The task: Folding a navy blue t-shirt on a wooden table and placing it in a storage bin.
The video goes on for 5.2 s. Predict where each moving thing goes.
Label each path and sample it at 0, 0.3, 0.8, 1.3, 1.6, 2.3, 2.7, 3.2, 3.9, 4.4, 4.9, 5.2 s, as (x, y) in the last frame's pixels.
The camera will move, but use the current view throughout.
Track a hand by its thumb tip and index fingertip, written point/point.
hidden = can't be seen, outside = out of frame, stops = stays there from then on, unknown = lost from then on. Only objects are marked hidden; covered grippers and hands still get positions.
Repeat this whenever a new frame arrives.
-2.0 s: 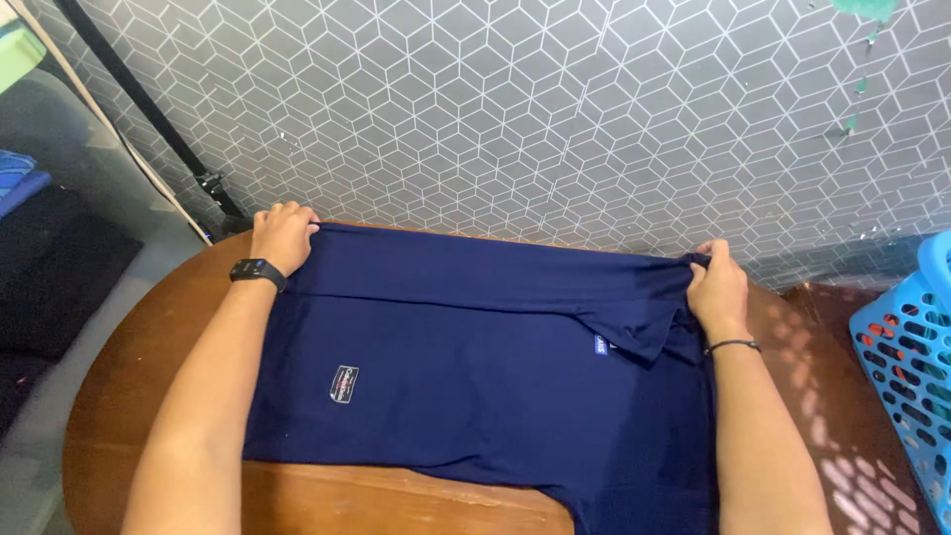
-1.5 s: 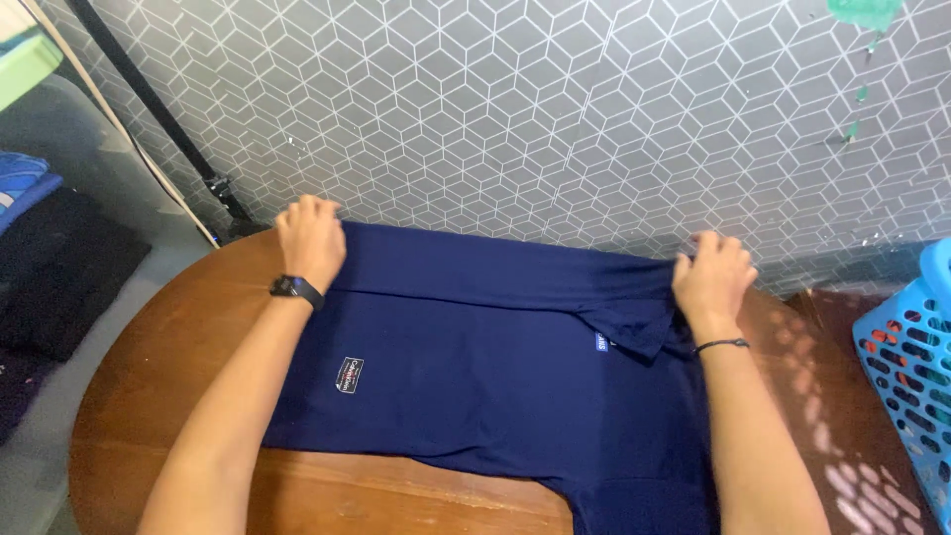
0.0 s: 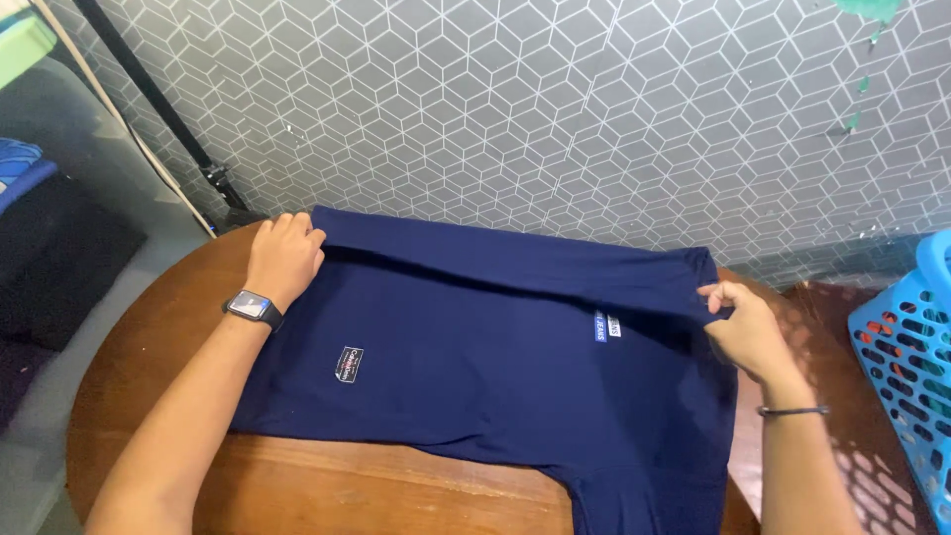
left hand: (318, 250)/(318, 241) (317, 262)/(329, 241) (594, 272)/(605, 262) (671, 289)/(682, 258) (670, 299)/(683, 263) (669, 299)/(690, 265) (671, 299)/(685, 262) (593, 311)/(598, 301) (601, 358)/(599, 330) (602, 350)/(608, 323) (589, 323)/(591, 323) (574, 315)/(585, 309)
right hand: (713, 320)/(719, 309) (704, 320)/(714, 325) (670, 352)/(675, 342) (642, 370)/(652, 352) (624, 393)/(635, 374) (708, 256)/(727, 247) (693, 252)/(694, 250) (679, 258)/(685, 252) (613, 285)/(613, 263) stops

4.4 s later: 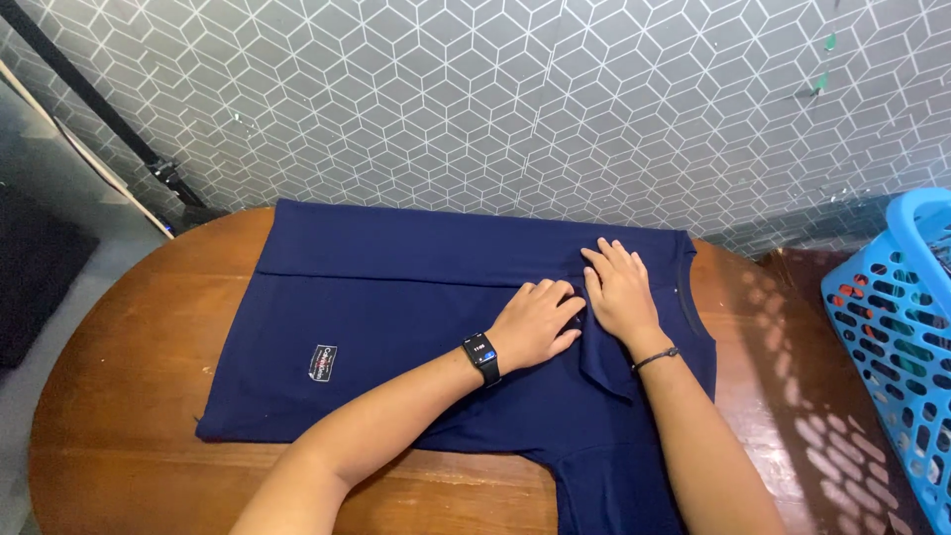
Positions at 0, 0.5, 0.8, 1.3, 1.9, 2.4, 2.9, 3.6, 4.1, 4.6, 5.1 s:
left hand: (575, 335)/(580, 308) (561, 308)/(563, 308) (546, 302)/(556, 295) (570, 341)/(567, 327) (590, 356)/(582, 321) (572, 342)/(573, 329) (577, 342)/(586, 339) (587, 311)/(595, 305) (590, 305)/(601, 270) (582, 232)/(567, 237) (565, 238)/(574, 233)
right hand: (588, 271)/(585, 250) (588, 271)/(584, 251) (591, 270)/(588, 252) (589, 271)/(588, 251) (589, 271)/(588, 250) (588, 271)/(588, 250) (595, 272)/(598, 264) (600, 336)/(606, 304) (622, 308)/(620, 287) (651, 259)/(652, 245) (663, 253)/(658, 243)

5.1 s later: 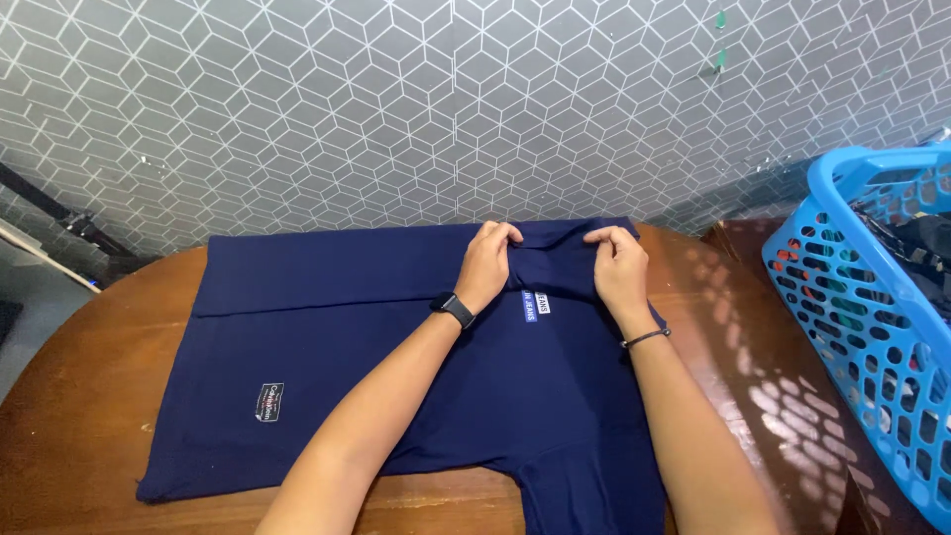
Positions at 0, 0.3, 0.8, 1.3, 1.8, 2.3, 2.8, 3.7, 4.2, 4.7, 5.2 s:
navy blue t-shirt: (419, 354) (419, 353) (420, 352) (428, 346) (435, 344) (431, 339) (429, 340) (448, 341) (440, 351) (446, 349) (444, 331)
left hand: (507, 238)/(515, 232) (508, 256)/(508, 215) (529, 267)/(517, 231) (504, 270)/(488, 226) (261, 275)/(242, 245) (249, 273)/(235, 242) (366, 259)/(356, 228) (316, 268)/(276, 232) (306, 422)/(287, 421) (244, 509)/(230, 479) (208, 394)/(216, 373)
right hand: (603, 240)/(597, 232) (587, 259)/(586, 227) (562, 258)/(570, 226) (547, 275)/(562, 234) (556, 263)/(574, 229) (561, 261)/(573, 229) (546, 266)/(555, 233) (573, 263)/(586, 230) (646, 414)/(674, 398) (687, 501)/(687, 505) (720, 346)/(699, 345)

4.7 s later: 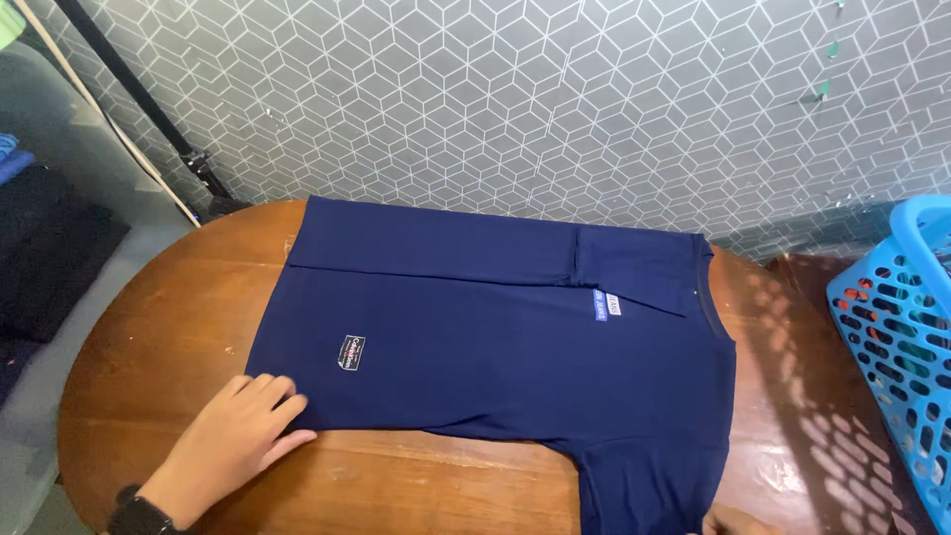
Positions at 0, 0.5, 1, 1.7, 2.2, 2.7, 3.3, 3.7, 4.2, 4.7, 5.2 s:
navy blue t-shirt: (499, 330) (513, 306) (503, 267) (502, 265) (507, 263) (510, 267) (512, 265) (511, 268) (499, 283) stops
left hand: (311, 433)/(302, 404) (293, 326)/(303, 308) (326, 211)/(332, 205) (326, 193)/(315, 207) (425, 243)/(422, 230) (437, 271)/(425, 220) (408, 239)/(388, 206) (387, 245)/(369, 209) (441, 268)/(430, 220) (531, 280)/(533, 259) (581, 287)/(583, 276)
right hand: (712, 529)/(712, 534) (789, 369)/(765, 366) (717, 221)/(704, 223) (695, 234)/(695, 240) (666, 243)/(672, 234) (642, 256)/(664, 216) (641, 249)/(654, 228) (642, 250)/(654, 231) (653, 281)/(654, 238) (659, 274)/(663, 249) (683, 251)/(687, 242)

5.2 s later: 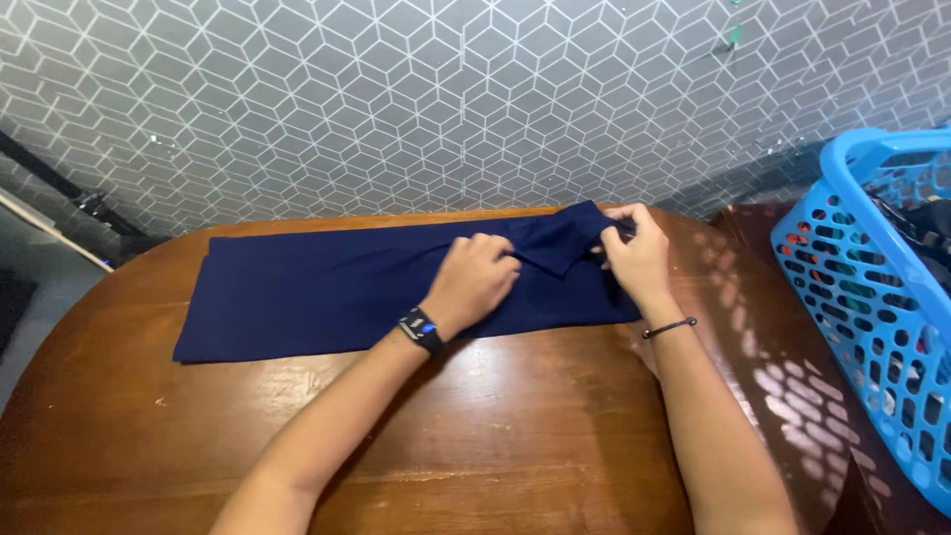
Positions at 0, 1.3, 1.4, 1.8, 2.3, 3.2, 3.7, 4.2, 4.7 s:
left hand: (513, 277)/(514, 266) (521, 305)/(522, 293) (520, 306)/(520, 291) (531, 272)/(526, 238) (526, 287)/(509, 236) (451, 288)/(431, 244) (442, 291)/(429, 248) (355, 249)/(354, 245) (224, 266)/(211, 248)
right hand: (609, 226)/(611, 216) (613, 292)/(614, 261) (610, 295)/(613, 264) (550, 251)/(560, 222) (538, 258)/(555, 219) (501, 273)/(501, 241) (456, 265)/(451, 251) (436, 276)/(436, 246) (435, 278)/(435, 247)

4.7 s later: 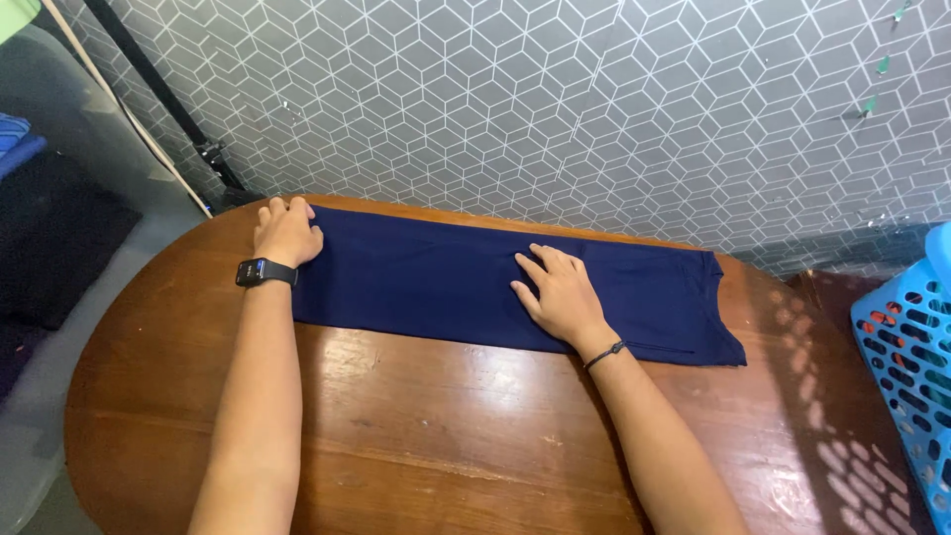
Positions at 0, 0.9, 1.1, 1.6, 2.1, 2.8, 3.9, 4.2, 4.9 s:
navy blue t-shirt: (502, 288) (499, 286) (503, 286) (517, 293) (536, 286) (616, 302) (613, 303) (586, 310) (523, 288)
left hand: (316, 231)/(308, 212) (320, 223)/(300, 221) (327, 207)/(306, 209) (394, 198)/(373, 201) (409, 195)/(407, 195) (454, 249)/(443, 245) (539, 235)/(532, 223) (507, 248)/(498, 238) (433, 217)/(428, 208)
right hand: (515, 286)/(520, 255) (508, 283)/(511, 253) (466, 267)/(466, 243) (390, 214)/(373, 228) (480, 229)/(469, 208) (727, 275)/(744, 250) (703, 280)/(726, 276) (679, 273)/(699, 270) (627, 254)/(636, 241)

